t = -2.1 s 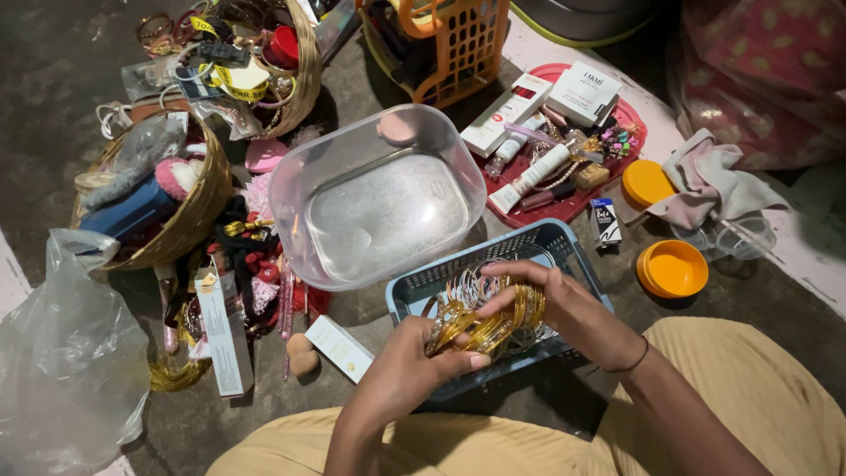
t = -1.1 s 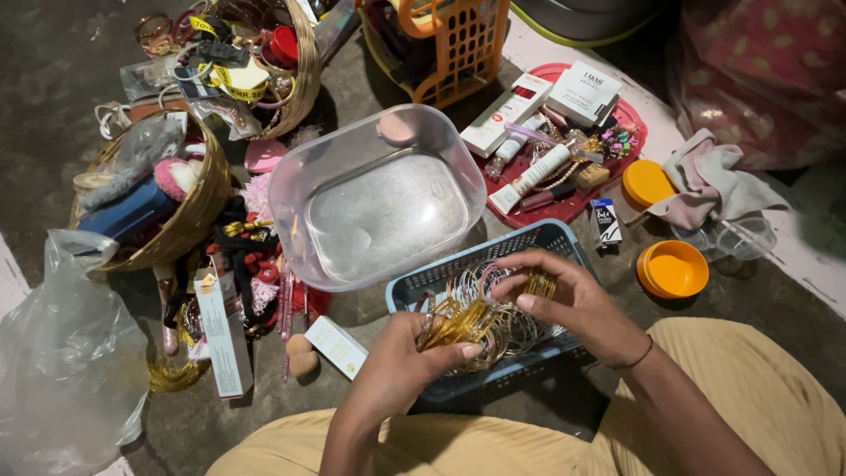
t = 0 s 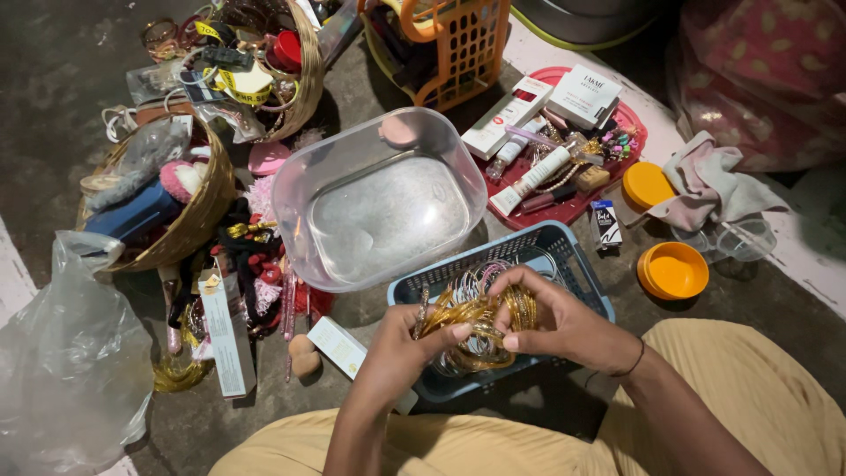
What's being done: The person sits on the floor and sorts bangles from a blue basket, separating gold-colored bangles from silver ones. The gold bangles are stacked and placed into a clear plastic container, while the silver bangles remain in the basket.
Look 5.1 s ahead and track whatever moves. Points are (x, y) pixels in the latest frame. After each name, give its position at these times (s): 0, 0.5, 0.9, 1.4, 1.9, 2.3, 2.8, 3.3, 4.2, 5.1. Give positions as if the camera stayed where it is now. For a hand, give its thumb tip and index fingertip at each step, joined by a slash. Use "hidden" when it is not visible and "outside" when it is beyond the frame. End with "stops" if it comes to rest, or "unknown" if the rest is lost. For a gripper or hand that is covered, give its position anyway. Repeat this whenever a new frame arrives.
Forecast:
stack of gold bangles: (478, 317) (474, 294) (471, 299) (480, 303) (497, 288) (518, 314) (536, 335) (532, 324) (526, 329) (502, 316)
left hand: (467, 330)/(466, 329) (466, 307)/(468, 309) (467, 302)/(455, 311) (474, 303)/(462, 308) (422, 291)/(428, 294) (437, 311)/(449, 304) (499, 342)/(492, 321) (493, 336)/(486, 329) (457, 315)/(461, 331) (450, 272)/(444, 273)
right hand: (505, 345)/(493, 300) (495, 303)/(503, 262) (495, 286)/(487, 262) (535, 257)/(480, 248) (566, 244)/(488, 228) (554, 323)/(506, 240) (636, 262)/(513, 253) (622, 253)/(511, 255) (610, 263)/(505, 273) (593, 258)/(495, 260)

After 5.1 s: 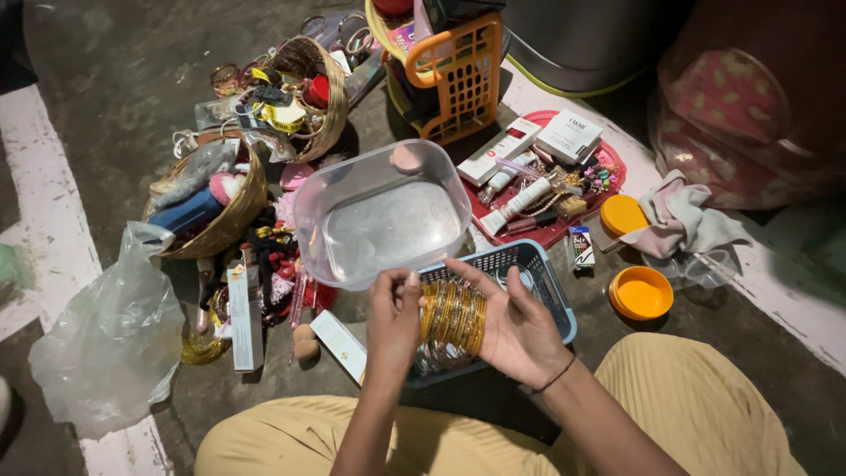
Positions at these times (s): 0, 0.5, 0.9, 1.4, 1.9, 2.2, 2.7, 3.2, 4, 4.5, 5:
stack of gold bangles: (451, 315) (456, 311) (456, 310) (463, 308) (468, 317) (465, 326) (429, 374) (411, 312) (394, 289) (401, 296) (398, 300)
left hand: (414, 275)/(414, 278) (430, 307)/(434, 297) (431, 312)/(432, 300) (399, 304)/(402, 305) (420, 329)/(424, 302) (443, 346)/(423, 286) (446, 349)/(437, 295) (412, 298)/(397, 248) (384, 268)/(380, 234) (400, 278)/(392, 240) (400, 282)/(391, 243)
right hand: (517, 265)/(445, 264) (462, 323)/(453, 266) (484, 292)/(452, 266) (513, 271)/(458, 261) (541, 264)/(458, 260) (532, 272)/(448, 271) (455, 349)/(397, 336) (509, 272)/(498, 255) (499, 317)/(499, 304) (490, 315)/(485, 294) (471, 353)/(478, 300)

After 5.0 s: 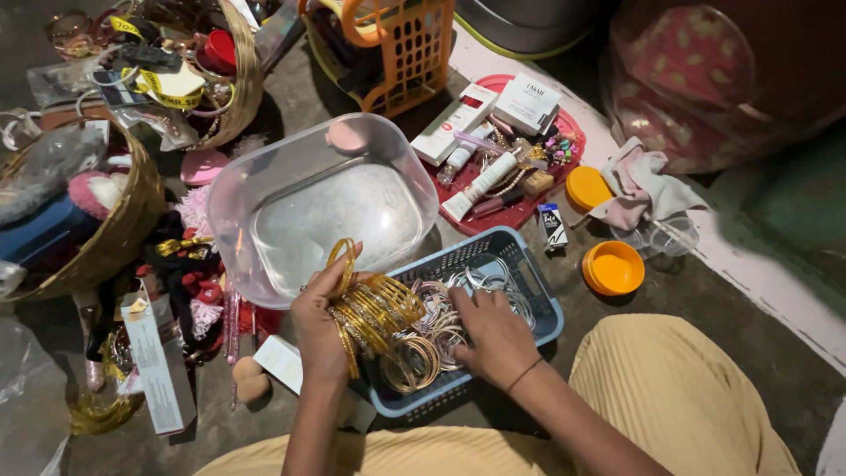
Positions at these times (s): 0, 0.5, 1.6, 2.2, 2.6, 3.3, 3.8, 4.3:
stack of gold bangles: (374, 312) (372, 309) (353, 299) (358, 306) (360, 302) (359, 301) (361, 299) (373, 302)
bunch of silver bangles: (494, 299) (498, 287) (463, 269) (430, 286) stops
bunch of thin rose-gold bangles: (411, 361) (411, 361) (411, 361) (411, 361) (418, 348) (481, 323) (467, 327) (484, 333)
left hand: (373, 290)/(355, 244) (369, 286)/(352, 242) (331, 267)/(322, 234) (333, 273)/(330, 240) (341, 276)/(334, 240) (337, 270)/(328, 236) (339, 268)/(333, 233) (363, 276)/(348, 235)
right hand: (454, 350)/(455, 291) (504, 287)/(513, 264) (466, 303)/(464, 261) (400, 383)/(399, 330) (422, 373)/(422, 325) (474, 318)/(471, 309) (476, 317)/(472, 304) (480, 286)/(485, 267)

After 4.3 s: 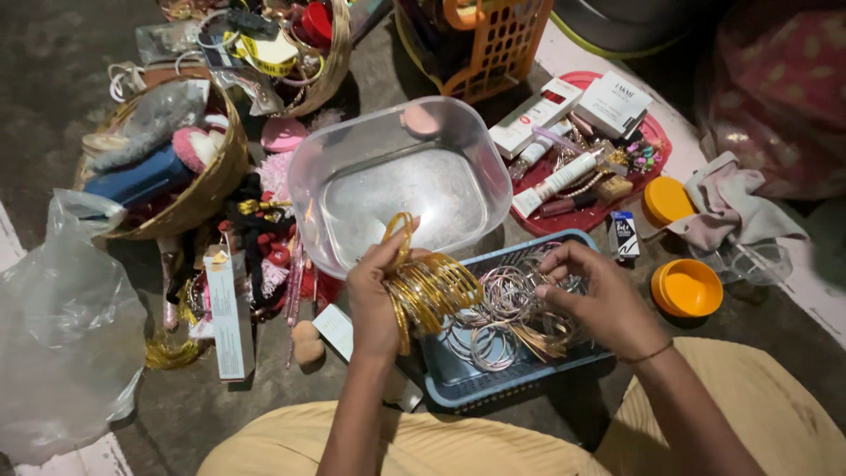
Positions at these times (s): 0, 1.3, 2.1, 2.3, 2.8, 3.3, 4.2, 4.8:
stack of gold bangles: (431, 290) (446, 299) (460, 310) (458, 313) (444, 316) (421, 293) (423, 287) (400, 286)
left hand: (424, 263)/(414, 220) (466, 282)/(439, 221) (465, 287)/(436, 251) (461, 285)/(439, 260) (446, 277)/(443, 249) (424, 268)/(412, 238) (415, 261)/(402, 227) (384, 262)/(374, 227)
right hand: (536, 290)/(543, 272) (489, 306)/(492, 281) (477, 266)/(473, 247) (475, 268)/(476, 251) (461, 256)/(462, 247) (479, 235)/(483, 226) (466, 281)/(465, 249) (516, 382)/(505, 366)

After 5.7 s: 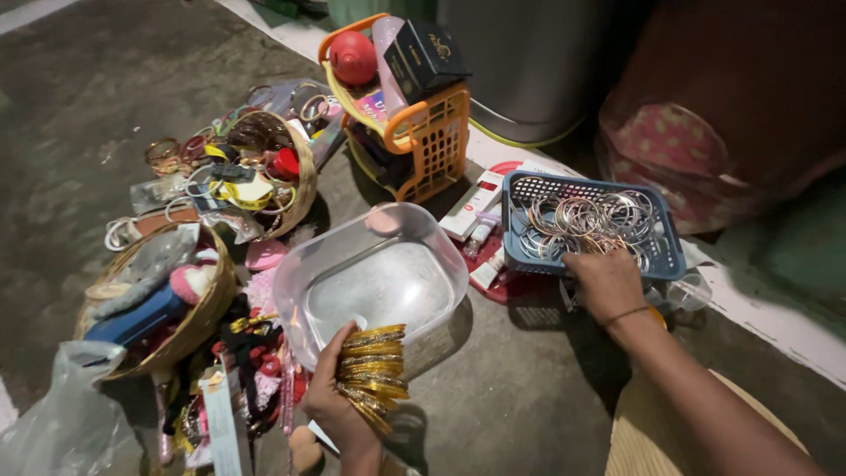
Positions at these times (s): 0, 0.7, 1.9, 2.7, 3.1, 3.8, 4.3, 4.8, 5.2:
stack of gold bangles: (371, 370) (378, 375) (472, 400) (463, 395) (460, 395) (459, 384) (449, 379) (442, 368) (444, 368)
bunch of thin rose-gold bangles: (591, 235) (610, 251) stops
left hand: (359, 352)/(347, 321) (368, 359)/(353, 329) (471, 384)/(466, 353) (425, 375)/(428, 344) (415, 380)/(418, 340) (426, 380)/(421, 331) (414, 377)/(403, 347) (426, 379)/(406, 344) (411, 370)/(399, 334)
right hand: (578, 273)/(567, 267) (439, 360)/(435, 326) (471, 388)/(454, 331) (473, 357)/(444, 336) (479, 348)/(440, 340) (490, 335)/(443, 330) (483, 324)/(434, 333) (450, 362)/(428, 325) (486, 310)/(431, 319)

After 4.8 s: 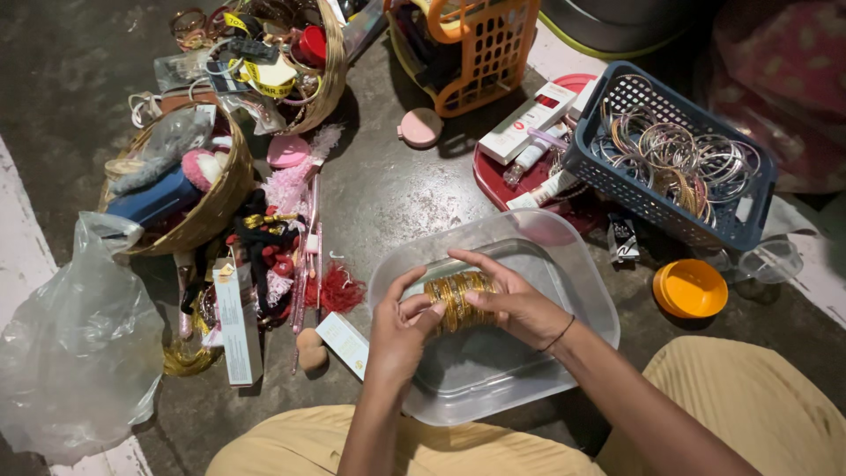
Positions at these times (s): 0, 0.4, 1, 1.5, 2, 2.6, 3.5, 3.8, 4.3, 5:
stack of gold bangles: (460, 300) (462, 300) (469, 305) (476, 299) (531, 262) (491, 268) (454, 292) stops
clear plastic container: (493, 316) (493, 316) (493, 316) (493, 316) (492, 309) (520, 266) (521, 249) stops
left hand: (442, 309)/(425, 271) (427, 298)/(419, 259) (449, 327)/(432, 257) (432, 297)/(412, 252) (370, 291)/(361, 269) (392, 238)/(385, 209) (402, 236)/(394, 211) stops
right hand: (469, 294)/(450, 254) (518, 244)/(455, 248) (538, 239)/(458, 247) (568, 230)/(471, 240) (648, 204)/(534, 203) (553, 209)/(478, 228) (482, 232)/(439, 255) (488, 239)/(453, 257) (486, 272)/(477, 258) (493, 293)/(494, 260)

